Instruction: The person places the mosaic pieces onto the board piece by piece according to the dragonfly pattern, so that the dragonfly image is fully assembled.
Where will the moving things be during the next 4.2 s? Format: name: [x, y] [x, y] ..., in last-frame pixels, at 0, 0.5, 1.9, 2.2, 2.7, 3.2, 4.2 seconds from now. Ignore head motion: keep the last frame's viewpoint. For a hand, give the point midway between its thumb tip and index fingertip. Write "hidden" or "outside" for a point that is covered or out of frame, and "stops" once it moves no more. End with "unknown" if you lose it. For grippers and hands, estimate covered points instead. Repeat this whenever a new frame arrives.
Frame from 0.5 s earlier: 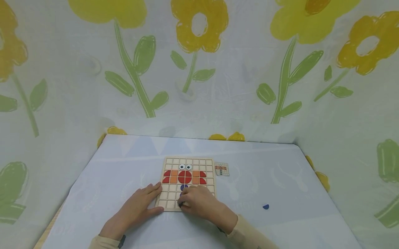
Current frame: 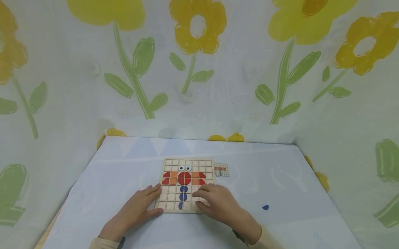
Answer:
blue semicircle mosaic piece: [266, 207] hidden [263, 207] [263, 207] [263, 207] [256, 196] [244, 186]
right hand: [193, 202] [230, 200] [263, 213] [263, 213] [261, 213] [255, 200] [242, 189]

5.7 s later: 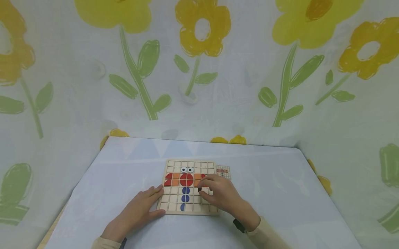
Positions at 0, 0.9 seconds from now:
blue semicircle mosaic piece: [199, 190] [188, 206]
right hand: [197, 192] [185, 209]

